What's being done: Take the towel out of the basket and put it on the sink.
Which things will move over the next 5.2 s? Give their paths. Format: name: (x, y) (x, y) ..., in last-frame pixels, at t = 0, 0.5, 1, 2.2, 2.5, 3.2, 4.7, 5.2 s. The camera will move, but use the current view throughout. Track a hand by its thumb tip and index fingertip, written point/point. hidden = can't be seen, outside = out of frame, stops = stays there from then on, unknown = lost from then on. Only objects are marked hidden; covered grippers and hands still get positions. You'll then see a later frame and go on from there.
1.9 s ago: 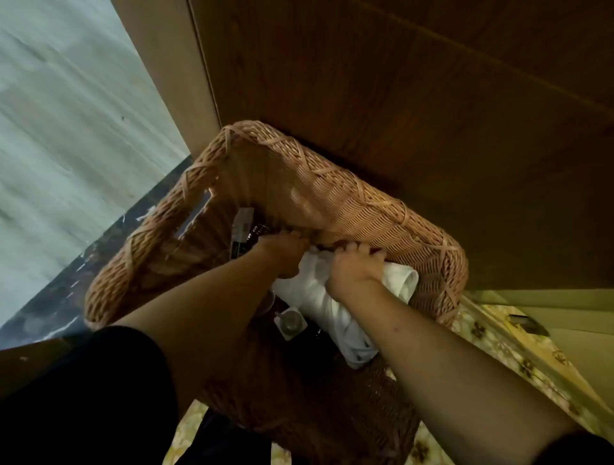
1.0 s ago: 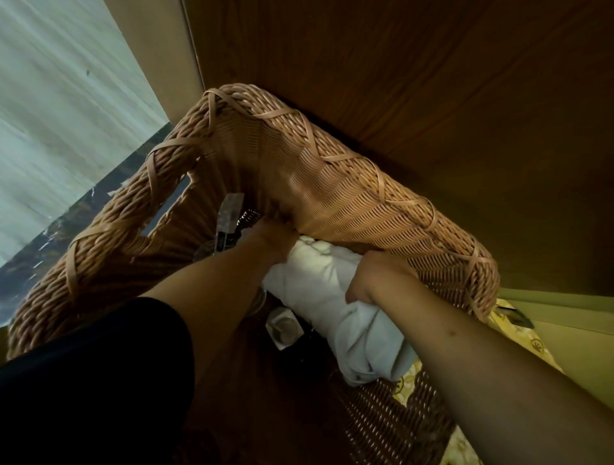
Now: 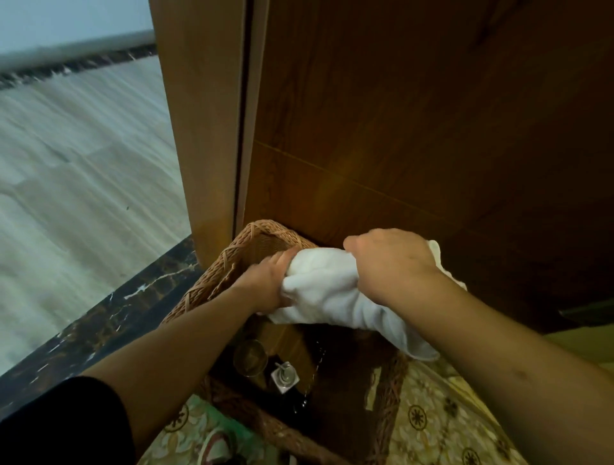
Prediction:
white folded towel: (334, 288) (348, 260) (154, 331) hidden hidden hidden hidden hidden
left hand: (298, 302)/(297, 248) (320, 302)/(304, 255) outside unknown
right hand: (369, 264)/(351, 251) (456, 277)/(433, 248) outside unknown

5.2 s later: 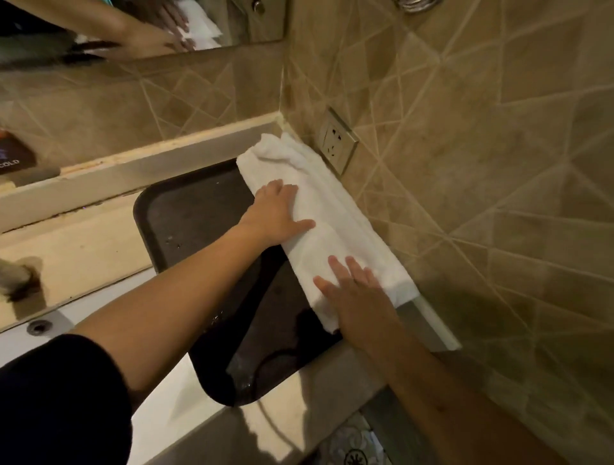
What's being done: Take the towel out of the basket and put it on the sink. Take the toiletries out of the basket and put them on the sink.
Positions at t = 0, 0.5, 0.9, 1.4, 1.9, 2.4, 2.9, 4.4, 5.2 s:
white folded towel: (326, 230) (295, 218) stops
left hand: (316, 222)/(295, 184) (361, 350)/(353, 334) outside unknown
right hand: (327, 307)/(316, 273) (432, 388)/(436, 380) outside unknown

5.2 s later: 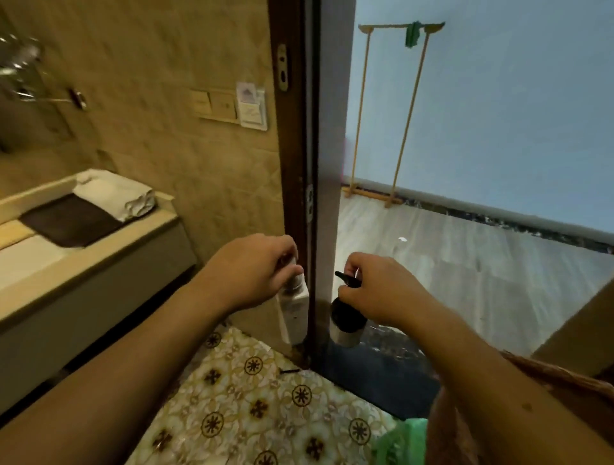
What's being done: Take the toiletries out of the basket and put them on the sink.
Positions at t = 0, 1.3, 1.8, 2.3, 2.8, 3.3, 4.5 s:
white pump bottle: (294, 311) outside (7, 217) (10, 176) (14, 171) (21, 171) (19, 143)
dark pump bottle with white label: (347, 320) outside (52, 210) (48, 184) (31, 178) (32, 184) (31, 159)
left hand: (303, 269)/(295, 262) outside outside outside (15, 159)/(10, 158) (27, 159)/(25, 159) (136, 187)/(138, 186)
right hand: (335, 289)/(345, 282) outside (37, 203)/(40, 197) (45, 179)/(46, 175) (37, 180)/(40, 177) (34, 183)/(35, 179) (147, 187)/(151, 188)

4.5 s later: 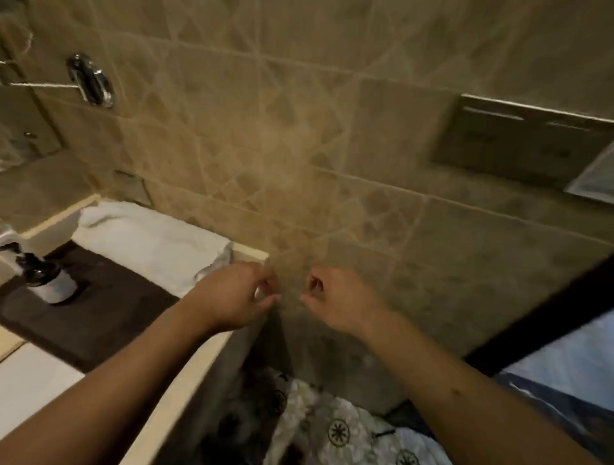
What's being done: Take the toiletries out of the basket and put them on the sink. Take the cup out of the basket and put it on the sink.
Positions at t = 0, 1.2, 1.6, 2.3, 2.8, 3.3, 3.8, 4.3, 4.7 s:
left hand: (281, 297)/(277, 290) outside outside outside outside outside outside outside outside
right hand: (301, 294)/(310, 296) outside outside outside outside outside outside outside outside

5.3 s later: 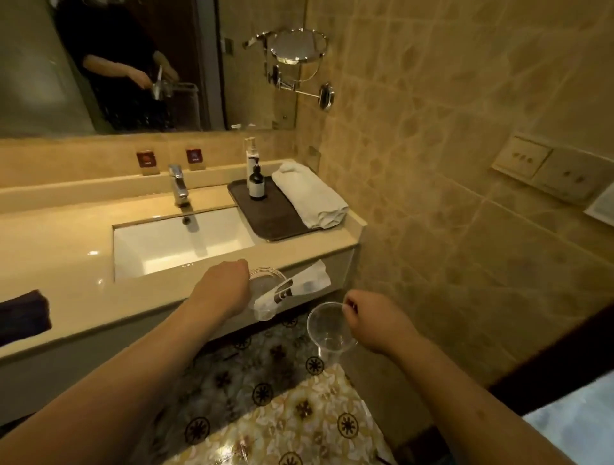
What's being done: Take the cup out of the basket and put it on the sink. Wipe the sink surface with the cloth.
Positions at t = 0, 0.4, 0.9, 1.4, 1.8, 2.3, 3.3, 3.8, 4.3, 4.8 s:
clear plastic cup with toothbrush packet: (266, 293) (246, 246) (263, 201) (270, 197) (269, 197) (270, 200) (268, 199) (268, 199) hidden hidden
empty clear plastic cup: (332, 331) (288, 261) (292, 201) (283, 196) (277, 196) (282, 197) (270, 197) (262, 197) hidden hidden
dark blue cloth: (22, 317) (22, 317) (22, 317) (22, 317) (22, 317) (22, 317) (22, 317) (22, 317) (22, 317) (5, 323)
left hand: (242, 281)/(242, 276) (227, 235)/(228, 230) (253, 193)/(250, 189) (261, 190)/(258, 188) (260, 191)/(259, 188) (261, 192)/(258, 193) (229, 209)/(220, 210) (106, 266)/(94, 269) outside outside
right hand: (343, 305)/(346, 316) (298, 247)/(300, 253) (296, 198)/(296, 202) (288, 196)/(288, 200) (285, 199)/(285, 202) (288, 199)/(288, 203) (263, 199)/(266, 200) (166, 241)/(169, 240) (16, 322)/(26, 321) outside

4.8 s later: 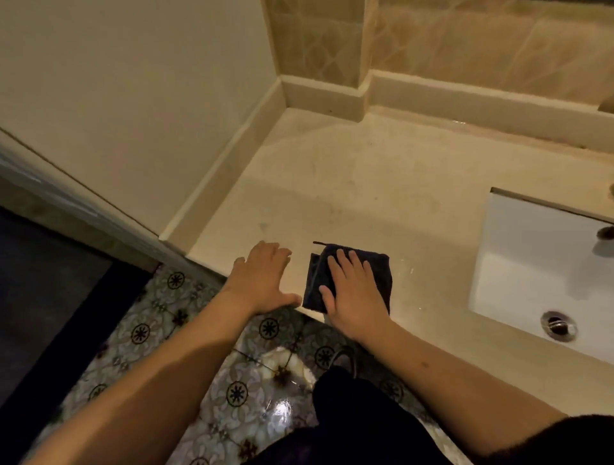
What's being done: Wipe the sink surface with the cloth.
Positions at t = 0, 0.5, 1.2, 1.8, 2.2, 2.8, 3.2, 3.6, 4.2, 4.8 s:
dark blue cloth: (348, 278) (374, 282) (432, 275) (368, 214) (433, 256) (365, 178) (387, 216) (366, 173) (374, 178) (306, 190)
left hand: (303, 299)/(288, 251) (334, 269)/(324, 207) (315, 232)/(316, 171) (313, 227)/(318, 167) (313, 229)/(319, 168) (313, 227)/(315, 163) (310, 227)/(313, 163) (312, 226)/(311, 160) (312, 220)/(304, 163) (309, 226)/(301, 180)
right hand: (322, 284)/(332, 255) (337, 286)/(362, 255) (402, 255)/(438, 246) (342, 202)/(363, 186) (402, 244)/(424, 228) (343, 166)/(356, 157) (361, 210)/(370, 196) (361, 160)/(368, 156) (364, 172)/(374, 165) (295, 192)/(301, 179)

